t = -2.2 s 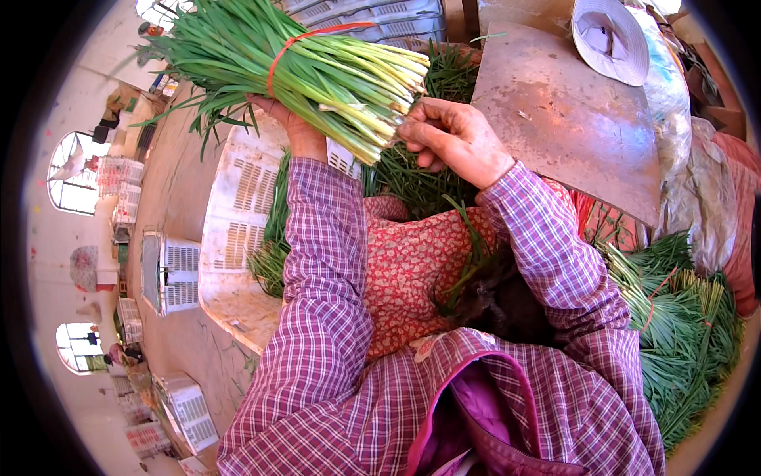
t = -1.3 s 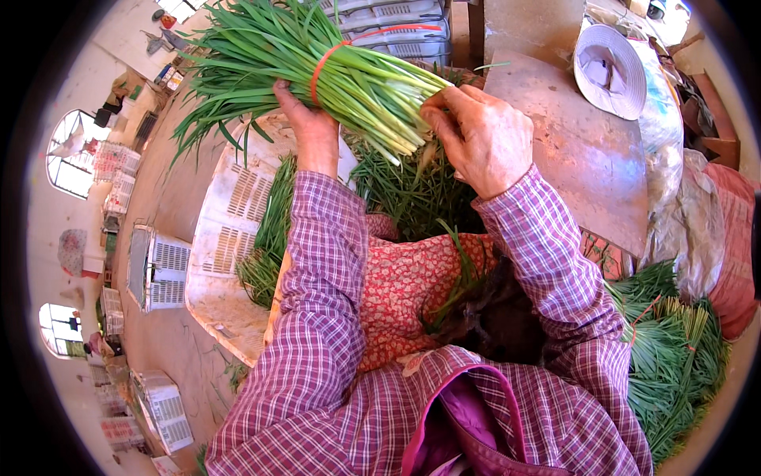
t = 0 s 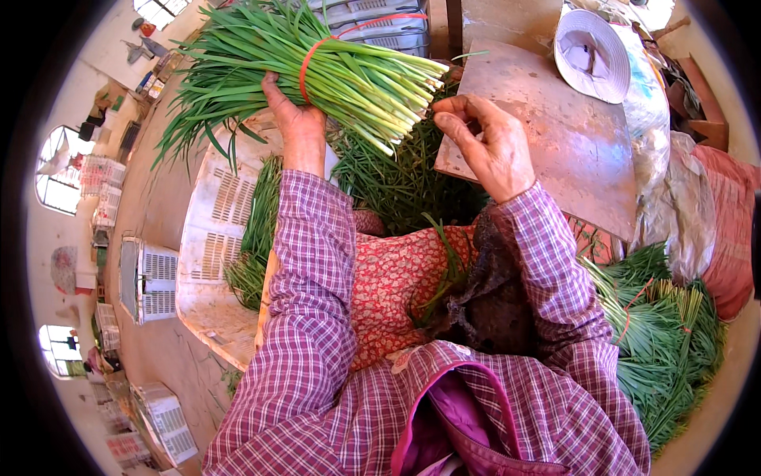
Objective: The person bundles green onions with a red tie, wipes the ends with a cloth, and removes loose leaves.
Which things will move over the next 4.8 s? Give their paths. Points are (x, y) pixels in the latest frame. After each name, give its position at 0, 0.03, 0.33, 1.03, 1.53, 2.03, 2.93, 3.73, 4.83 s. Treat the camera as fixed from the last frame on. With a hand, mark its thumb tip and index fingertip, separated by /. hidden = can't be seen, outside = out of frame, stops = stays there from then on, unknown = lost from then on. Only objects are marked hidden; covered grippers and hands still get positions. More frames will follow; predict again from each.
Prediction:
tied bundle of green onions: (312, 69) (312, 68) (313, 70) (325, 75) (328, 73) (328, 73) (283, 79) (305, 76) (308, 71)
left hand: (268, 72)/(282, 63) (268, 71)/(283, 63) (265, 70)/(279, 59) (281, 65)/(292, 57) (283, 63)/(291, 58) (275, 65)/(289, 55) (235, 94)/(255, 71) (258, 80)/(282, 60) (255, 73)/(271, 59)
right hand: (442, 123)/(447, 114) (438, 122)/(444, 115) (414, 120)/(425, 111) (431, 133)/(437, 135) (432, 127)/(423, 137) (433, 137)/(434, 154) (532, 204)/(531, 201) (402, 108)/(410, 93) (442, 109)/(451, 104)

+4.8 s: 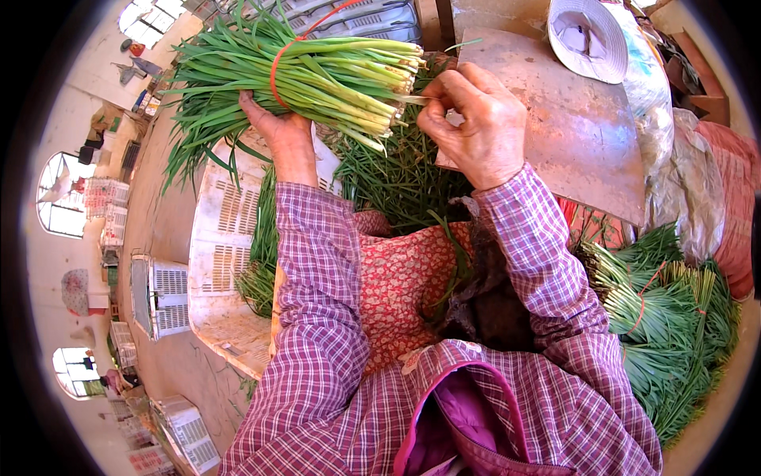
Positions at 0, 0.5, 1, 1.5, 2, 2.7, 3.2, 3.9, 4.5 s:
tied bundle of green onions: (295, 77) (272, 80) (286, 82) (286, 84) (279, 84) (278, 79) (293, 75) (287, 75) (277, 84)
single green onion leaf: (398, 98) (484, 172) hidden hidden hidden hidden hidden hidden hidden
single green onion leaf: hidden hidden hidden hidden (329, 123) (530, 116) hidden hidden hidden
left hand: (241, 85)/(256, 69) (229, 107)/(248, 80) (238, 99)/(262, 72) (234, 95)/(257, 70) (238, 98)/(260, 71) (238, 100)/(253, 78) (297, 88)/(262, 75) (237, 89)/(258, 62) (298, 91)/(240, 89)
right hand: (434, 105)/(443, 99) (595, 162)/(594, 157) (364, 114)/(385, 110) (459, 118)/(471, 122) (365, 120)/(405, 116) (588, 183)/(597, 190) (390, 75)/(406, 71) (410, 74)/(418, 77) (491, 144)/(496, 137)

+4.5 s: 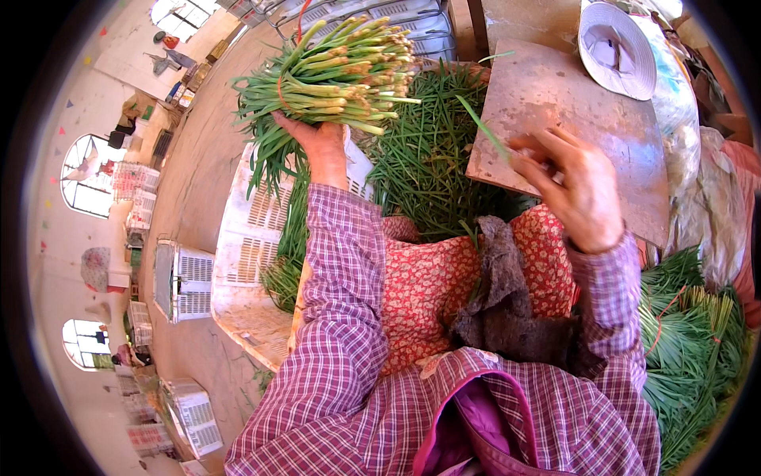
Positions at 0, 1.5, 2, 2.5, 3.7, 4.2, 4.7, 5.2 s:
tied bundle of green onions: (312, 86) (707, 286) (655, 466) (637, 469) stops
dark gray cloth: (499, 300) (499, 300) (499, 300) (499, 300) (621, 249) (678, 357) (607, 417) (631, 420)
left hand: (332, 94)/(275, 89) (711, 213)/(706, 193) (673, 416)/(676, 372) (710, 271)/(699, 278) (677, 247)/(674, 231) (677, 394)/(675, 383) (667, 288)/(665, 289) (651, 247)/(654, 250)
right hand: (520, 159)/(526, 152) (653, 373)/(653, 361) (632, 473)/(637, 467) (659, 452)/(662, 438) (668, 296)/(698, 277) (695, 386)/(713, 382) (626, 421)/(634, 414) (644, 426)/(655, 418)

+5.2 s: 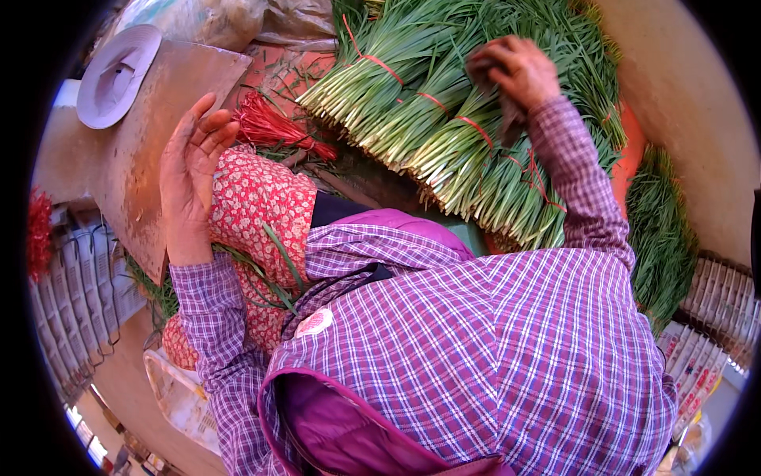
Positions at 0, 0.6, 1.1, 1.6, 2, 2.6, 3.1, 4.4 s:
dark gray cloth: (497, 89) (391, 180) (457, 165) (471, 130) (465, 107) (449, 133) (334, 178) (176, 244)
left hand: (187, 123)/(212, 101) (195, 117)/(219, 99) (181, 124)/(202, 104) (173, 139)/(191, 119) (199, 102)/(219, 87) (258, 129)/(268, 108) (251, 163)/(257, 130) (181, 336)/(168, 313)
right hand: (494, 76)/(485, 60) (392, 152)/(370, 143) (425, 188)/(414, 175) (483, 89)/(481, 73) (475, 69)/(477, 58) (470, 104)/(475, 87) (341, 175)/(337, 162) (85, 150)/(94, 146)

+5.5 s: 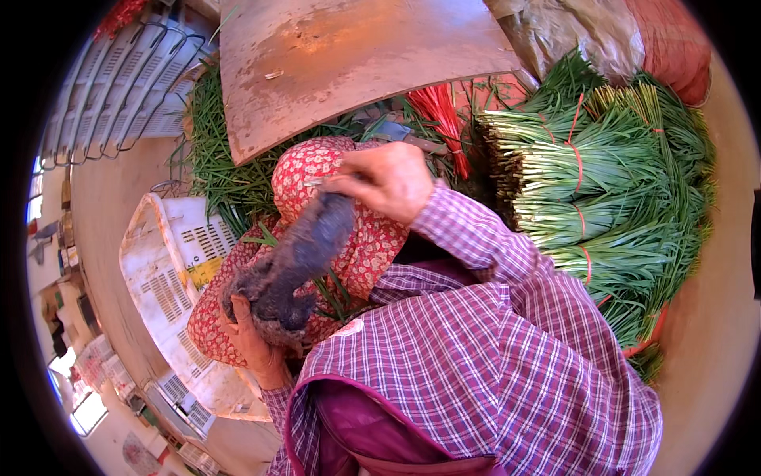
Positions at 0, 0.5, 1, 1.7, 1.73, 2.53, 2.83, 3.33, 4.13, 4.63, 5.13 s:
dark gray cloth: (291, 264) (355, 285) (357, 292) (337, 285) stops
red plastic tie: hidden hidden hidden (521, 143) (527, 117) (208, 246) (124, 256) (118, 290) (125, 275) (134, 254) (130, 249)
handful of loose green leaves: hidden hidden hidden hidden hidden hidden (254, 132) (254, 132) (177, 126) (336, 57) (215, 147)
left hand: (239, 298)/(231, 285) (345, 320)/(344, 290) (333, 320)/(336, 304) (268, 329)/(259, 306) (262, 331)/(253, 309) (170, 211)/(193, 178) (96, 241)/(106, 210) (100, 276)/(109, 242) (102, 262)/(111, 230) (110, 236)/(126, 207) (108, 231)/(123, 201)
right hand: (332, 186)/(345, 179) (455, 99)/(458, 95) (454, 93)/(458, 92) (554, 68)/(550, 55) (550, 58)/(545, 44) (240, 230)/(232, 216) (184, 183)/(180, 163) (239, 184)/(216, 146) (146, 85)/(142, 62) (397, 11)/(407, 1) (204, 134)/(200, 123)

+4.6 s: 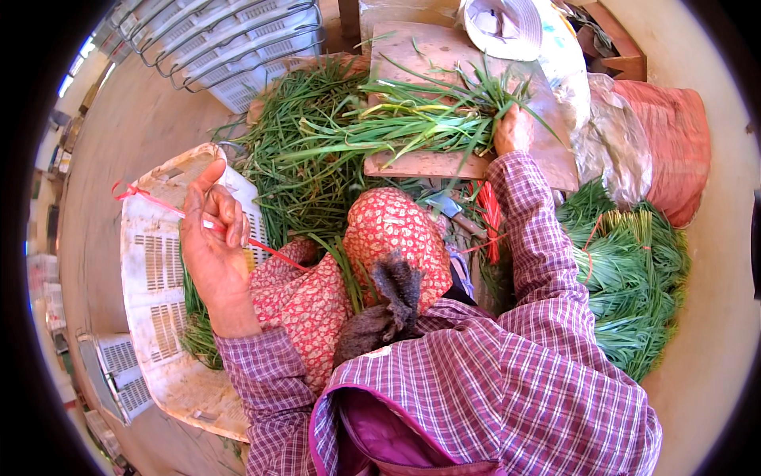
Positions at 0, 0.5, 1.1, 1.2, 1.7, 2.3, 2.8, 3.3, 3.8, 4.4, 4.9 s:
dark gray cloth: (380, 312) (380, 312) (380, 312) (380, 312) (380, 312) (367, 332) (486, 145) (427, 94) (285, 162) (307, 214) (307, 214)
red plastic tie: (212, 224) (208, 216) (213, 216) (210, 218) (202, 214) (208, 213) (213, 211) (220, 202) (207, 203) (211, 191) hidden
handful of loose green leaves: (428, 121) (289, 149) (430, 145) (425, 140) (266, 163) (283, 187) hidden hidden hidden hidden hidden
left hand: (189, 187)/(221, 164) (189, 179)/(218, 156) (190, 177)/(223, 159) (188, 177)/(220, 158) (180, 175)/(211, 153) (181, 176)/(202, 156) (192, 174)/(213, 154) (199, 164)/(224, 144) (181, 173)/(213, 154) (185, 169)/(222, 146) (171, 198)/(191, 172)
right hand: (500, 112)/(508, 106) (288, 131)/(287, 117) (514, 130)/(520, 119) (501, 133)/(507, 122) (264, 164)/(271, 135) (376, 334)/(365, 306) (533, 140)/(529, 124) (405, 126)/(421, 117) (267, 132)/(271, 115) (259, 220)/(264, 221) (448, 51)/(442, 57)

